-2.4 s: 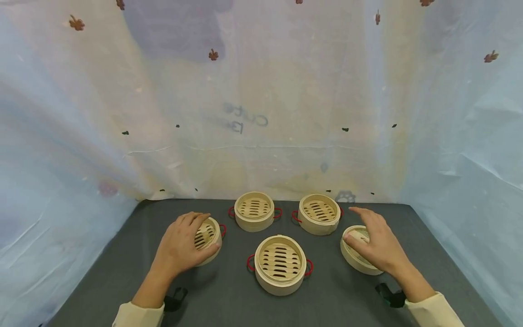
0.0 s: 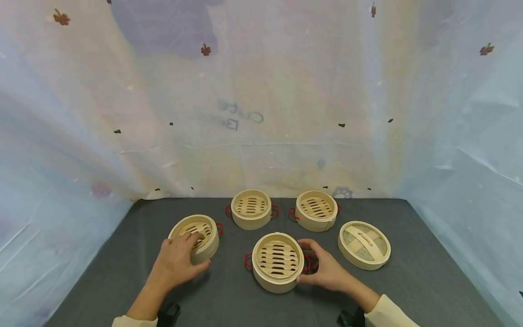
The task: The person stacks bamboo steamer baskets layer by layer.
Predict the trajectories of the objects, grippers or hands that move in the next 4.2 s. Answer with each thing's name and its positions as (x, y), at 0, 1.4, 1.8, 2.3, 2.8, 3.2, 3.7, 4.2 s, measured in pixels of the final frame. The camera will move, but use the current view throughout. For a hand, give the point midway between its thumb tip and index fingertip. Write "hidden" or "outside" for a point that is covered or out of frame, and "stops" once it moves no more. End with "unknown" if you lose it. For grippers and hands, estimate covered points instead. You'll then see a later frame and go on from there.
bamboo steamer basket with red handles: (195, 238) (195, 238) (194, 238) (194, 238) (198, 235) (197, 233) (200, 232) (203, 232)

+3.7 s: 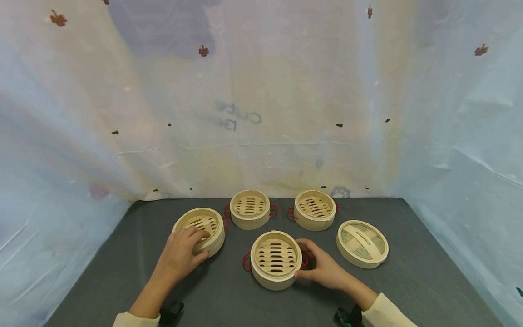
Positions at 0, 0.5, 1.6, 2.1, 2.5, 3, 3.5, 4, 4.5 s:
bamboo steamer basket with red handles: (199, 233) (203, 232) (224, 231) (234, 231) (243, 233) (252, 236) (259, 241) (263, 243) (268, 242)
left hand: (203, 244) (207, 244) (227, 245) (237, 244) (245, 246) (256, 250) (261, 256) (266, 259) (270, 259)

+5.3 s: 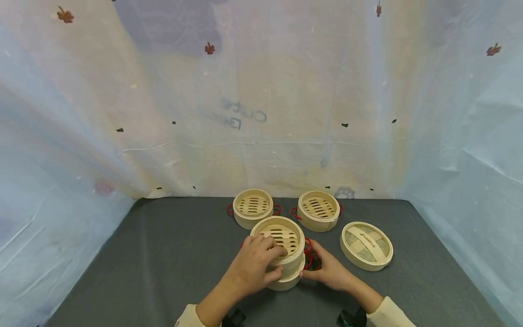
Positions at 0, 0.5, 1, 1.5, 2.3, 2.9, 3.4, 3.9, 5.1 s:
left hand: (281, 263) (283, 265) (282, 267) (282, 270) (284, 271) (284, 271) (279, 266) (268, 251) (251, 223)
right hand: (296, 256) (296, 257) (296, 258) (296, 258) (296, 257) (296, 258) (299, 248) (297, 245) (293, 248)

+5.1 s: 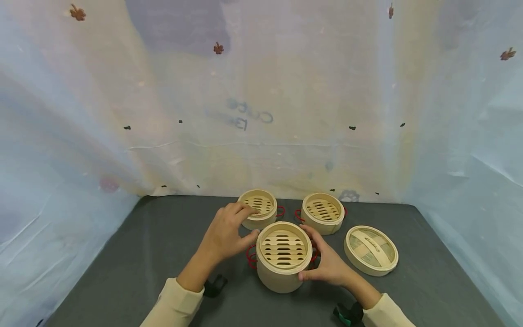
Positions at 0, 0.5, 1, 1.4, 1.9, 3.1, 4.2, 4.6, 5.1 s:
left hand: (255, 223) (253, 218) (255, 212) (260, 209) (261, 211) (262, 218) (262, 218) (262, 216) (257, 215)

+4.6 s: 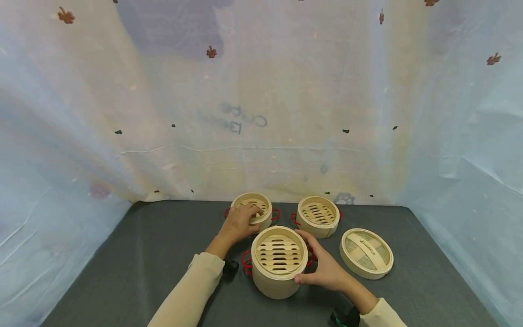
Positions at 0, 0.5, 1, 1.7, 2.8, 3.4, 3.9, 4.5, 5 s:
bamboo steamer basket with red handles: (252, 213) (247, 212) (243, 210) (249, 209) (266, 227) (270, 233) (276, 239) (279, 243) (281, 244)
left hand: (257, 220) (252, 220) (248, 217) (254, 217) (272, 240) (278, 249) (284, 257) (287, 260) (289, 263)

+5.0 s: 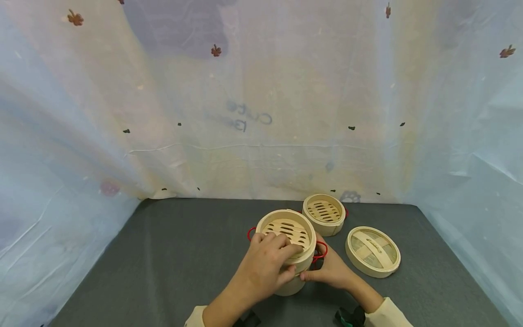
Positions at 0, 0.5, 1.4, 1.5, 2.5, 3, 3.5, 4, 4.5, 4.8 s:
left hand: (294, 261) (294, 262) (294, 263) (294, 263) (270, 244) (264, 240) (265, 242) stops
right hand: (298, 252) (298, 253) (298, 254) (298, 254) (319, 252) (330, 235) (323, 219) (316, 220) stops

